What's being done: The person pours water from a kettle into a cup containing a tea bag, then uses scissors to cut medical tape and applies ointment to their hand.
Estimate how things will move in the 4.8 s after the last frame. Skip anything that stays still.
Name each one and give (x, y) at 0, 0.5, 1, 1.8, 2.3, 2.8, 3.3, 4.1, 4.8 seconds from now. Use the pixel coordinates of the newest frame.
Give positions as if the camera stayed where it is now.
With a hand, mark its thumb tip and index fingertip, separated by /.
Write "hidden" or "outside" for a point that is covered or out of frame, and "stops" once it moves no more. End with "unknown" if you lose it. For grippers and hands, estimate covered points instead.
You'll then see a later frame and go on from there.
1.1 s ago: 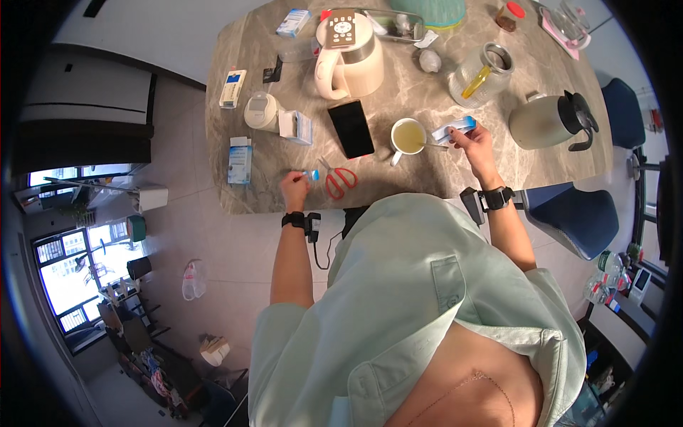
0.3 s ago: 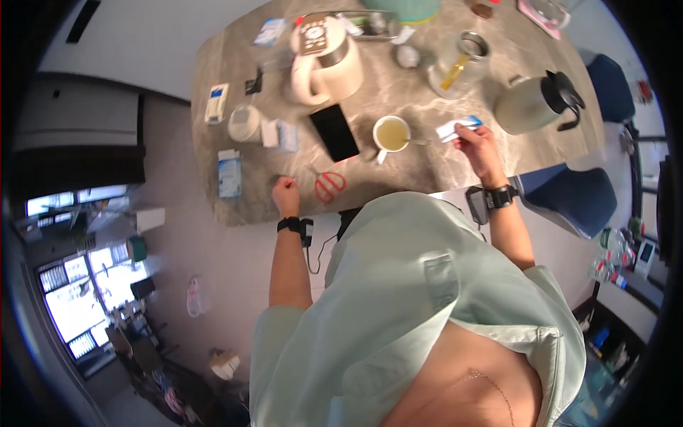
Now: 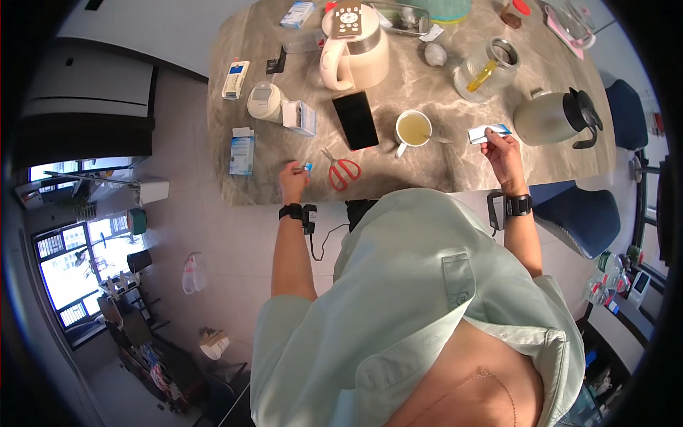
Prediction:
blue and white sachet: (488, 132) (489, 138) (483, 147) (473, 148) (314, 103) (295, 99) hidden hidden hidden
small blue cut-off sachet piece: (306, 168) (310, 167) (421, 144) hidden hidden hidden hidden hidden hidden
left hand: (306, 167)/(301, 161) (303, 167)/(303, 165) (419, 142)/(415, 132) (457, 141)/(454, 139) (302, 111)/(292, 100) (287, 100)/(285, 87) (273, 105)/(272, 102) (284, 111)/(282, 108) (293, 108)/(292, 103)
right hand: (489, 129)/(484, 128) (489, 132)/(485, 132) (491, 143)/(482, 130) (470, 153)/(468, 137) (476, 150)/(464, 139) (485, 159)/(478, 154) (492, 164)/(486, 161) stops

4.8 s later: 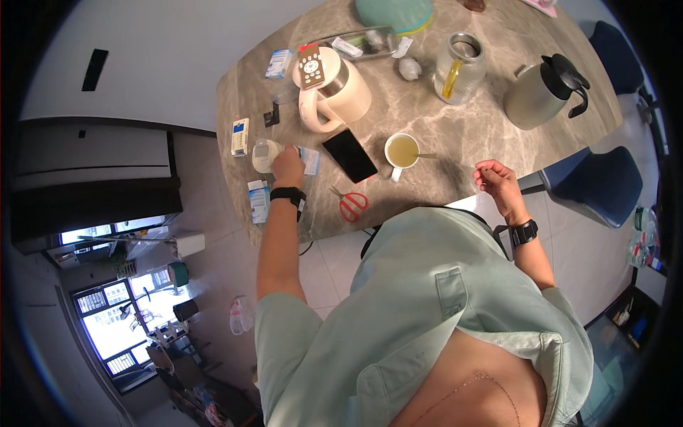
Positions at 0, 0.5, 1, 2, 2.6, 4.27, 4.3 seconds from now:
left hand: (293, 156)/(292, 152) (294, 157)/(294, 156) (302, 159)/(302, 158) (293, 162)/(294, 160) (294, 161)/(293, 163) (391, 233)/(390, 228) (390, 235)/(389, 231)
right hand: (483, 165)/(478, 164) (483, 166)/(477, 164) (486, 166)/(480, 164) (480, 167)/(474, 166) (477, 168)/(472, 166) (470, 213)/(470, 213) (469, 216)/(469, 216)

